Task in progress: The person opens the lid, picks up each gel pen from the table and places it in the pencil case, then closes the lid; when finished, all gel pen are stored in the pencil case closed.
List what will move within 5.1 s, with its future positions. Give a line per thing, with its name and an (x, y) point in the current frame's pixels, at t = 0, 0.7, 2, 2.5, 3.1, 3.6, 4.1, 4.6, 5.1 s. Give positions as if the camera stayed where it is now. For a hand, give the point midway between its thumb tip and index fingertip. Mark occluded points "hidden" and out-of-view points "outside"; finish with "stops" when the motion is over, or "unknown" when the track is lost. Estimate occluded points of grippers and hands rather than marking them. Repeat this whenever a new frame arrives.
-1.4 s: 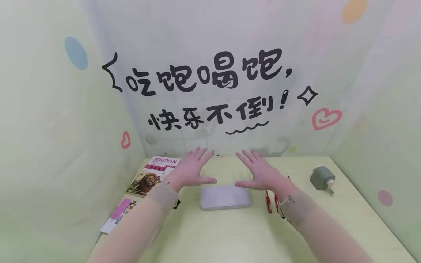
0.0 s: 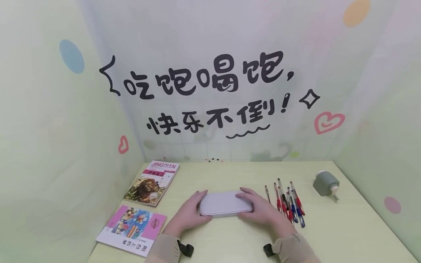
red gel pen: (297, 199) (297, 199) (297, 199) (297, 199) (296, 199) (296, 198) (297, 199) (295, 190) (263, 192)
right hand: (238, 206) (238, 205) (247, 177) (245, 175) (288, 191) (302, 204) (304, 207) (303, 200) (267, 196)

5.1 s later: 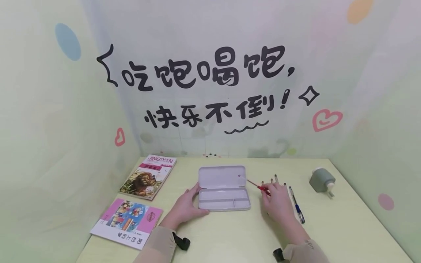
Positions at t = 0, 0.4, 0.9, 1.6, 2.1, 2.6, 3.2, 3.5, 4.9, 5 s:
red gel pen: (261, 188) (241, 188) (226, 196) stops
blue gel pen: (297, 205) (297, 205) (297, 205) (297, 205) (297, 205) (295, 201) (294, 197) (294, 197) (237, 187) (232, 188)
right hand: (264, 191) (244, 193) (234, 199) (235, 198) (254, 187) (282, 187) (297, 197) (299, 200) (240, 191) (236, 191)

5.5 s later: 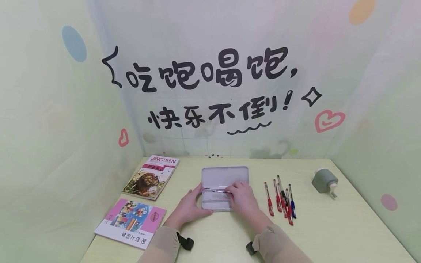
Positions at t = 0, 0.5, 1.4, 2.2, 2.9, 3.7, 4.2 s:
blue gel pen: (292, 202) (292, 202) (292, 202) (292, 199) (291, 196) (292, 196) (284, 187)
right hand: (228, 195) (224, 198) (239, 190) (288, 194) (298, 203) (300, 204) (291, 193)

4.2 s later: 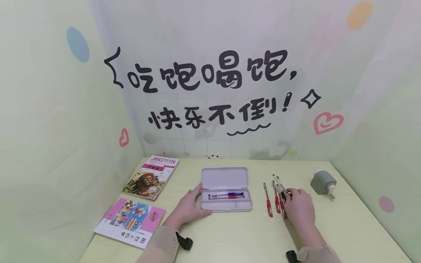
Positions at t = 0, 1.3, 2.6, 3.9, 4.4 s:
blue gel pen: (283, 188) (223, 190) (224, 193) stops
right hand: (290, 194) (233, 193) (228, 194) (282, 195) (291, 202)

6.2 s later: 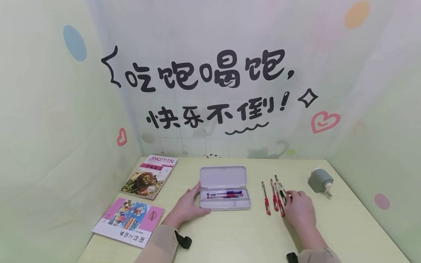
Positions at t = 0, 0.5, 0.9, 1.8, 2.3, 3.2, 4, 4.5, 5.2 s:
red gel pen: (284, 190) (261, 187) (245, 186) (221, 193) (220, 195) stops
right hand: (291, 197) (266, 190) (249, 189) (225, 196) (222, 197) (236, 187) (277, 187) (286, 195) (290, 199)

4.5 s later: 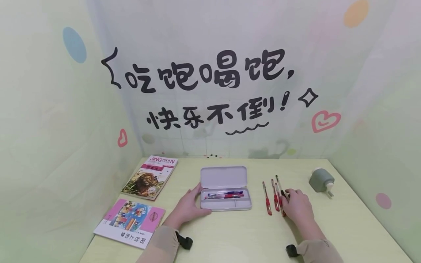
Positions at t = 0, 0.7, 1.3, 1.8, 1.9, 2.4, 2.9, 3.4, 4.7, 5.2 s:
black gel pen: (282, 191) (283, 191) (283, 189) (264, 183) (258, 183) (236, 186) (225, 190) stops
right hand: (287, 195) (291, 199) (292, 196) (274, 190) (270, 190) (247, 190) (234, 193) (231, 195) (266, 189) (281, 195)

